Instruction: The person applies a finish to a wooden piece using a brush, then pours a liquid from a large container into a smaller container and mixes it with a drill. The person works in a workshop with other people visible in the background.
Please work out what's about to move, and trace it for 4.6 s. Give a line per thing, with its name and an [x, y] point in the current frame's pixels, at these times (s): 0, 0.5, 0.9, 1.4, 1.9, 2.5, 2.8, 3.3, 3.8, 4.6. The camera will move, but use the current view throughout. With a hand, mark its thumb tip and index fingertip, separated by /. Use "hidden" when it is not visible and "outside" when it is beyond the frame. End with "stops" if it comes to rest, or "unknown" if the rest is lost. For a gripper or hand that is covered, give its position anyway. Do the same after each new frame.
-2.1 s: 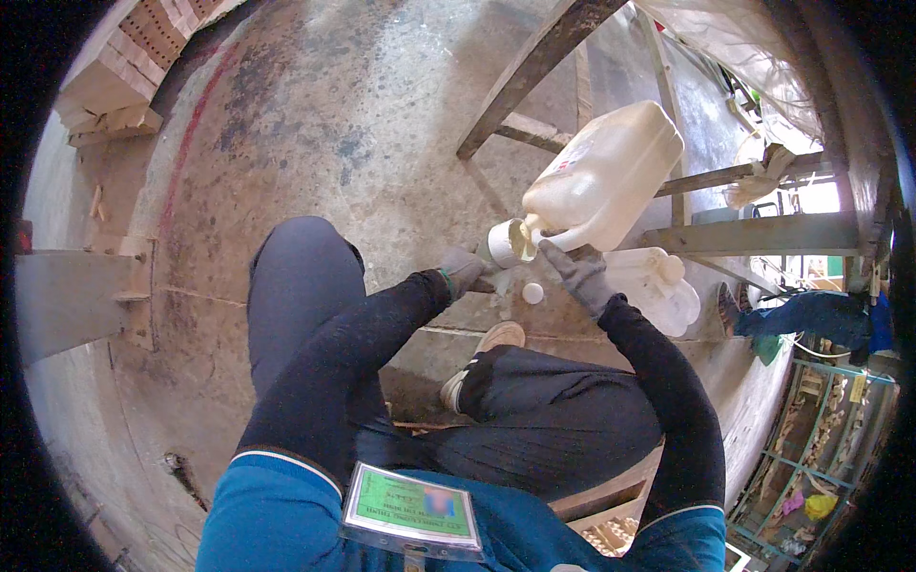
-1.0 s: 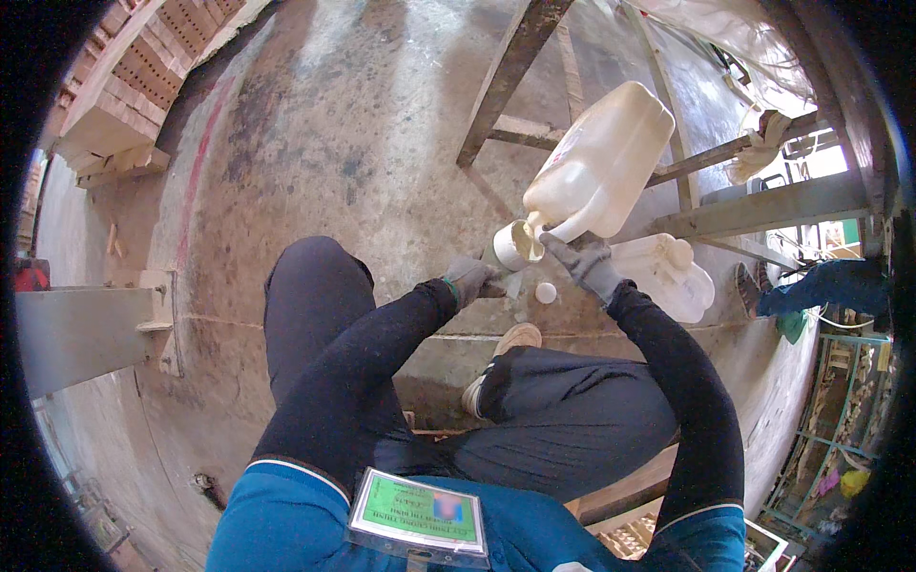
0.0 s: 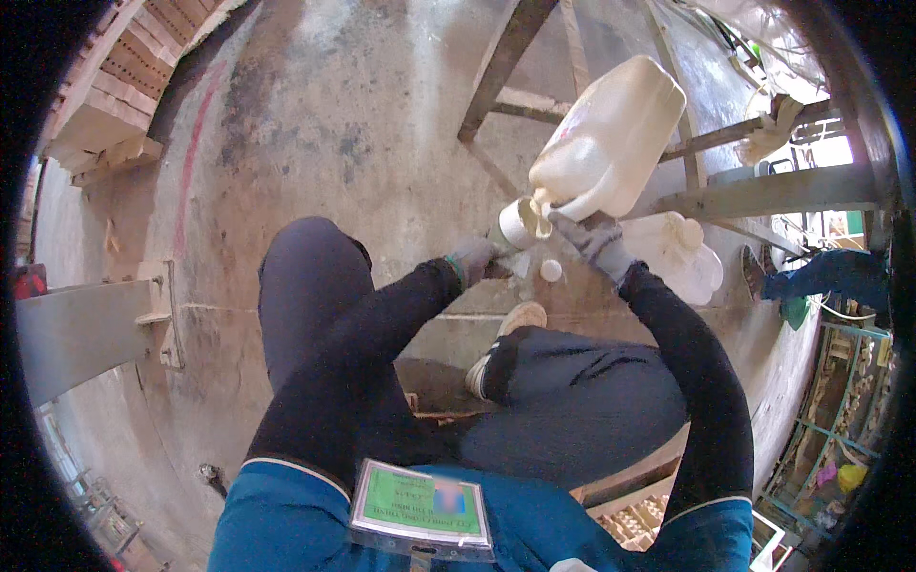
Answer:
left hand: [511, 267]/[510, 258] [506, 269]/[506, 254] [508, 261]/[512, 248] [514, 263]/[515, 249] [515, 260]/[515, 242] [514, 246]/[513, 238] [514, 249]/[514, 239] [514, 248]/[513, 242] [505, 267]/[516, 247] [516, 249]/[515, 243]

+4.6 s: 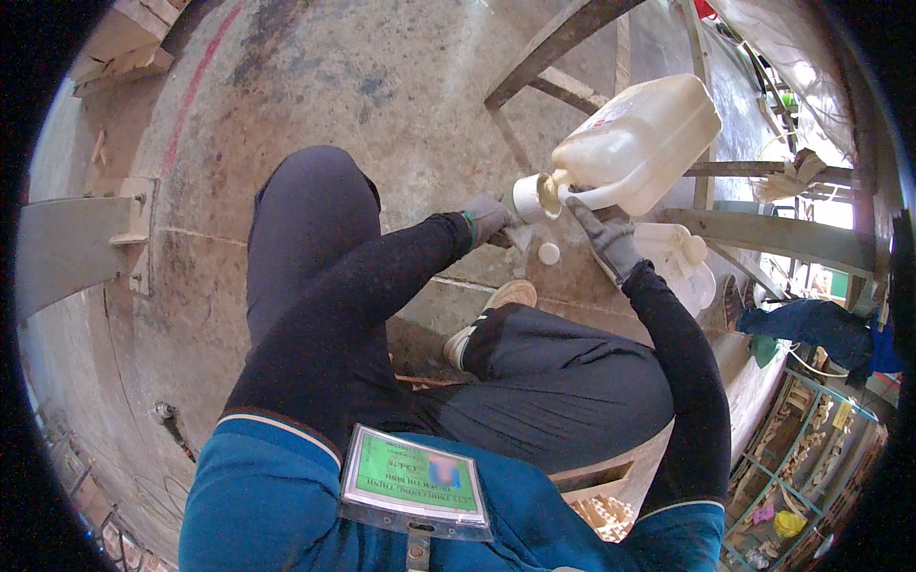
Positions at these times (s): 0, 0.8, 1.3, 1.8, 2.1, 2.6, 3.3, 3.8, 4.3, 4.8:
yellowish plastic glue jug: [638, 146] [641, 144] [633, 138] [636, 139] [643, 133] [657, 123] [660, 126] [675, 146] [603, 183] [648, 185]
small white cup with flat holder: [534, 199] [533, 198] [524, 194] [526, 193] [529, 192] [539, 187] [542, 171] [482, 103] [492, 121] [505, 125]
left hand: [520, 224]/[520, 218] [515, 230]/[514, 212] [510, 242]/[505, 225] [503, 225]/[506, 223] [505, 209]/[513, 210] [511, 192]/[520, 201] [518, 159]/[528, 171] [436, 103]/[451, 115] [437, 122]/[448, 136] [449, 123]/[461, 135]
right hand: [572, 210]/[572, 195] [579, 209]/[572, 186] [578, 203]/[564, 175] [564, 201]/[567, 187] [587, 185]/[578, 166] [620, 151]/[607, 147] [633, 163]/[633, 143] [701, 149]/[688, 138] [662, 160]/[655, 154] [720, 182]/[709, 171]

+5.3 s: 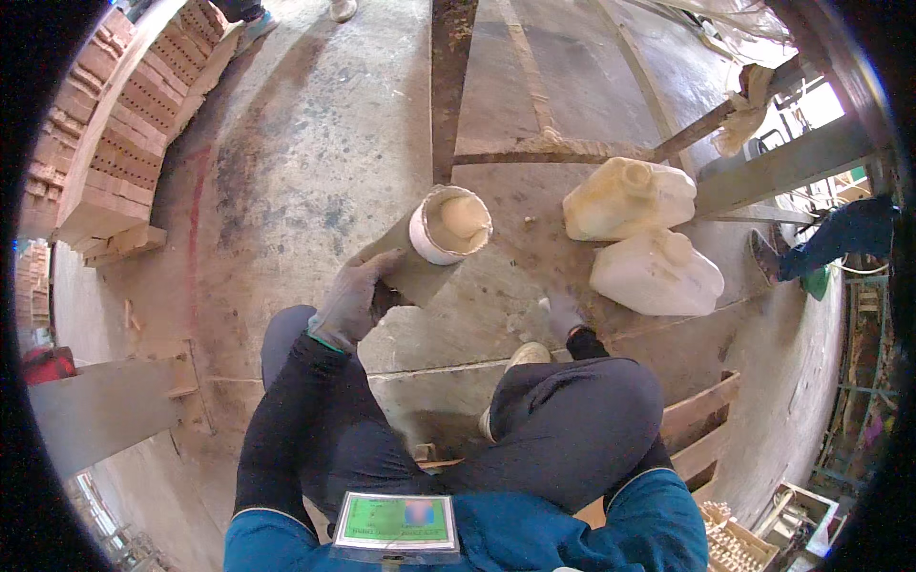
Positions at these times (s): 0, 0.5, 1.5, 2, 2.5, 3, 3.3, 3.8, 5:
white plastic jug: [655, 273] [655, 273] [655, 273] [655, 273] [655, 273] [645, 285] [626, 310] [592, 104] [546, 184]
small white cup with flat holder: [447, 229] [454, 227] [450, 235] [438, 233] [442, 231] [444, 222] [431, 217] [443, 229] [505, 264]
white screw cap: [593, 252] [650, 173] [635, 174] [635, 174] [635, 174] [635, 174] [635, 174] hidden hidden
left hand: [392, 254]/[405, 247] [401, 252]/[416, 246] [397, 256]/[412, 253] [390, 257]/[406, 254] [390, 256]/[406, 251] [397, 247]/[415, 251] [374, 232]/[401, 228] [384, 232]/[408, 229] [488, 287]/[488, 273]
right hand: [543, 305]/[548, 284] [638, 185]/[653, 156] [660, 243]/[682, 237] [691, 271]/[701, 265] [619, 326]/[620, 320] [721, 258]/[697, 249] [748, 212]/[727, 208] [672, 66]/[653, 76] [578, 214]/[572, 213]

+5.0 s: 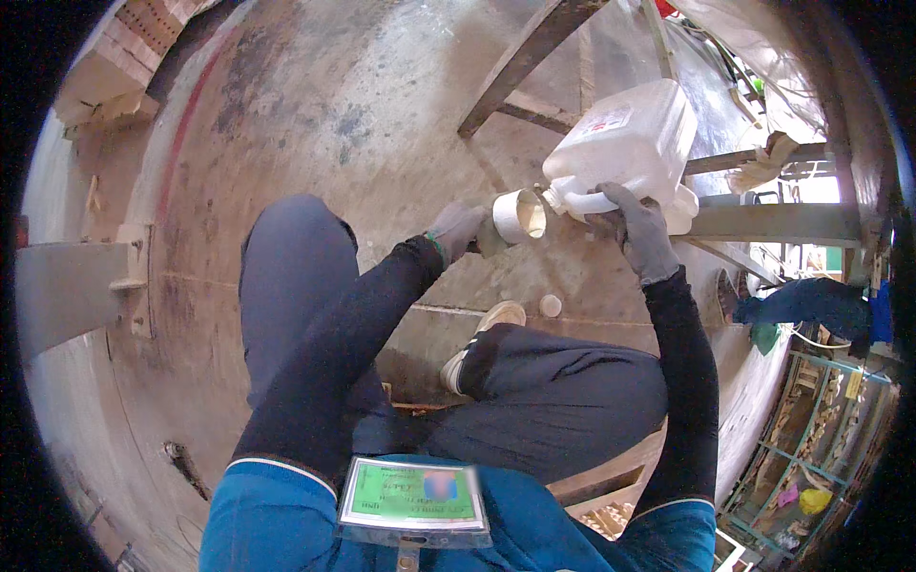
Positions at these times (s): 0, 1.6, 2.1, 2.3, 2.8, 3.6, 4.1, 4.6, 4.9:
white plastic jug: [624, 149] [612, 167] stops
left hand: [495, 233]/[496, 222] [494, 220]/[497, 229] [485, 228]/[482, 229] [485, 223]/[482, 231] [482, 234]/[479, 227] [480, 233]/[482, 226] stops
right hand: [617, 189]/[607, 188] [556, 242]/[553, 224] [556, 244]/[552, 221] [555, 242]/[551, 222] [557, 251]/[553, 234] [556, 241]/[550, 223] [555, 245]/[552, 221] [563, 240]/[556, 221] [554, 244]/[549, 222]

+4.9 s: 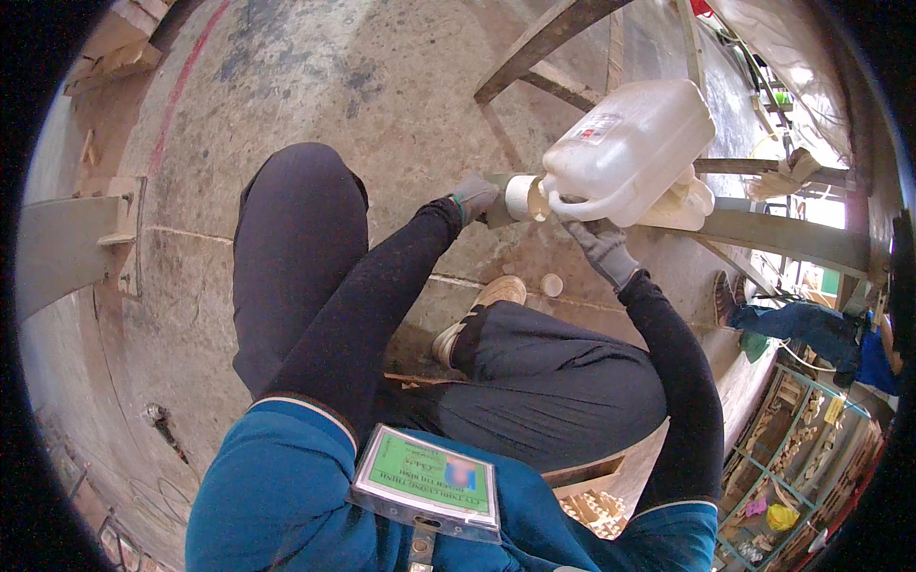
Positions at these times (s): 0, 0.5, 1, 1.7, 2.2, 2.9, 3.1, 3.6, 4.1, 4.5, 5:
white plastic jug: [628, 152] [636, 154] [633, 153] [632, 155] [630, 154] [634, 157] [637, 158] [631, 154] [634, 157] [632, 156] [643, 140]
right hand: [568, 224]/[565, 201] [573, 225]/[570, 201] [572, 226]/[569, 202] [572, 229]/[568, 205] [571, 225]/[566, 202] [574, 230]/[570, 202] [576, 230]/[573, 205] [572, 226]/[569, 205] [575, 231]/[572, 209] [576, 228]/[572, 209] [594, 198]/[592, 186]

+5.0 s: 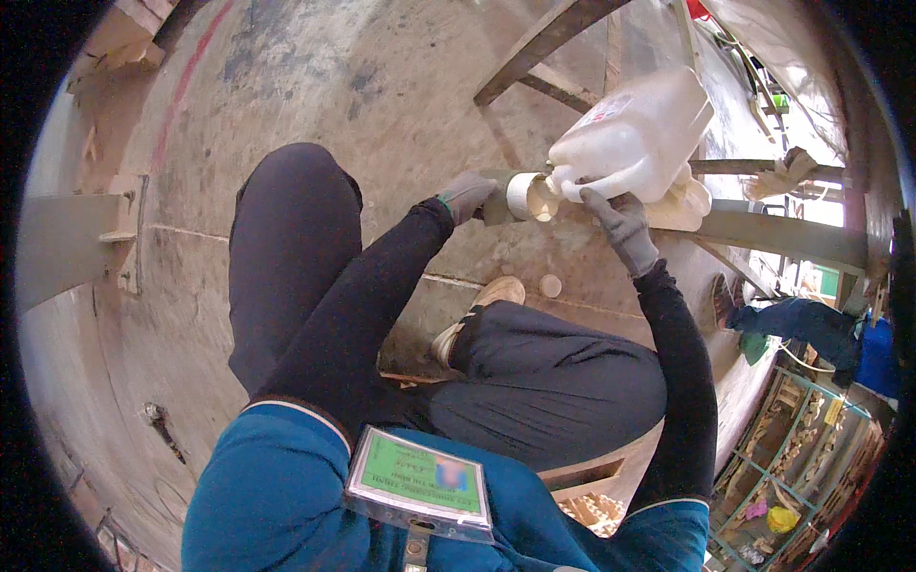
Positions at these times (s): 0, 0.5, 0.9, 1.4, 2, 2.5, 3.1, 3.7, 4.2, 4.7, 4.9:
white plastic jug: [634, 137] [637, 131] [639, 122] [655, 117] [656, 116] [656, 118] [670, 125] [613, 159] [637, 202] [633, 263] [639, 260]
small white cup with flat holder: [530, 197] [531, 194] [537, 189] [542, 173] [537, 182] [540, 182] [529, 145] [487, 155] [528, 133] [446, 90] [439, 80]
left hand: [498, 198]/[500, 199] [502, 171]/[506, 177] [512, 177]/[520, 182] [513, 161]/[519, 159] [517, 183]/[515, 174] [519, 198]/[519, 177] [492, 162]/[499, 131] [421, 161]/[443, 136] [475, 82]/[481, 88] [392, 77]/[412, 81] [382, 71]/[401, 74]
right hand: [587, 196]/[584, 184] [595, 180]/[592, 173] [602, 165]/[597, 159] [637, 149]/[627, 135] [628, 142]/[617, 139] [625, 144]/[616, 140] [671, 131]/[655, 123] [674, 139]/[653, 128] [699, 192]/[672, 182] [707, 268]/[688, 252] [702, 278]/[689, 263]

